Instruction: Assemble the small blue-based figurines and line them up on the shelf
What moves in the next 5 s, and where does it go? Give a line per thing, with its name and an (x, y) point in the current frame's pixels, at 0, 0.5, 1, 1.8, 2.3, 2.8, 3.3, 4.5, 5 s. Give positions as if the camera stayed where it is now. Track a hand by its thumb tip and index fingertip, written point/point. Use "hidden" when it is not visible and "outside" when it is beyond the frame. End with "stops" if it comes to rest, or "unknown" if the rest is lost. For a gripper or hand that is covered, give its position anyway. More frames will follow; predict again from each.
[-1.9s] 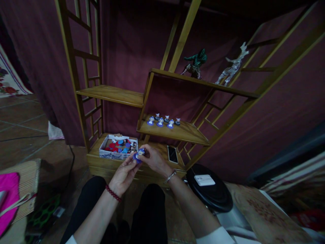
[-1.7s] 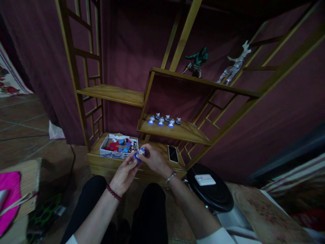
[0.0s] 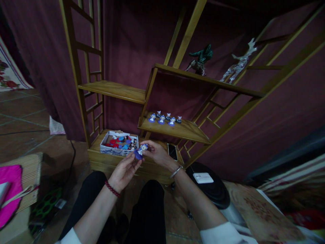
small white and purple figurine: (143, 148) (143, 149) (142, 149) (141, 149) (141, 151) (141, 151) (141, 151) (141, 153) (139, 154)
right hand: (142, 152)/(140, 145) (141, 153)/(139, 146) (141, 154)/(139, 146) (140, 153)/(139, 146) (140, 155)/(138, 148) (140, 155)/(139, 148) (140, 155)/(138, 148) (140, 156)/(137, 151) (138, 157)/(135, 151)

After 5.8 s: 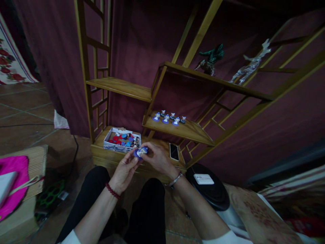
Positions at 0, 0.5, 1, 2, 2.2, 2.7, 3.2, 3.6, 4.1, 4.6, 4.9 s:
round blue figurine base: (139, 155) (140, 156) (142, 158) (141, 161) (141, 160) (141, 161) (142, 161) (142, 160) (142, 159) (142, 157) (148, 155)
small white and purple figurine: (143, 151) (144, 152) (145, 153) (144, 156) (144, 155) (143, 156) (145, 156) (145, 156) (145, 155) (145, 153) (151, 151)
left hand: (138, 158)/(137, 148) (140, 157)/(140, 151) (140, 158)/(142, 155) (139, 158)/(143, 159) (137, 158)/(142, 159) (138, 158)/(141, 160) (141, 162)/(142, 157) (140, 161)/(141, 153) (141, 161)/(140, 151) (140, 159)/(141, 150) (146, 156)/(146, 148)
right hand: (141, 154)/(140, 148) (143, 155)/(140, 149) (143, 156)/(139, 150) (144, 159)/(138, 153) (144, 159)/(138, 153) (143, 159)/(139, 153) (144, 159)/(141, 154) (145, 159)/(141, 153) (145, 158)/(141, 152) (145, 159)/(142, 147) (151, 156)/(147, 145)

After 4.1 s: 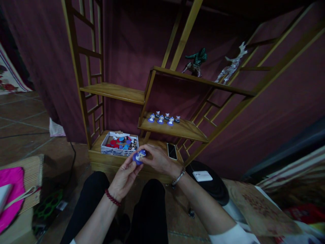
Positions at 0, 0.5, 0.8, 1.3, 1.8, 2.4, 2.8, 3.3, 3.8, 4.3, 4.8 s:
round blue figurine base: (138, 159) (138, 158) (143, 155) (156, 154) (162, 149) (169, 139) (173, 137) (180, 133) (184, 131) (184, 128) (184, 126)
small white and purple figurine: (141, 155) (141, 154) (146, 151) (159, 150) (165, 145) (171, 135) (175, 134) (182, 130) (186, 128) (186, 126) (185, 123)
left hand: (137, 161)/(136, 152) (136, 159)/(136, 151) (142, 156)/(142, 149) (156, 156)/(154, 147) (162, 150)/(162, 143) (168, 140)/(168, 135) (172, 138)/(172, 135) (175, 136)/(178, 132) (179, 135)/(185, 131) (182, 136)/(186, 131) (186, 135)/(187, 128)
right hand: (140, 158)/(137, 153) (141, 159)/(137, 148) (146, 156)/(142, 146) (158, 154)/(156, 148) (164, 150)/(162, 137) (169, 143)/(169, 130) (172, 141)/(173, 130) (178, 136)/(180, 127) (182, 134)/(184, 125) (182, 131)/(185, 123) (182, 128)/(186, 121)

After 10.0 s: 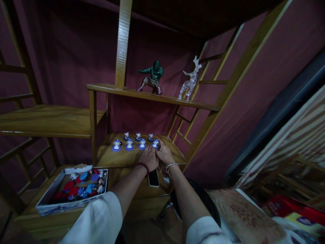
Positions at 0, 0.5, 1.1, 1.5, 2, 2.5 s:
left hand: (156, 158)/(156, 150) (155, 158)/(157, 151) (154, 158)/(157, 152) (153, 159)/(156, 152) (153, 163)/(157, 161) (151, 171)/(157, 162)
right hand: (154, 148)/(157, 139) (154, 148)/(158, 140) (155, 149)/(158, 140) (154, 149)/(157, 141) (159, 153)/(159, 143) (158, 153)/(159, 145)

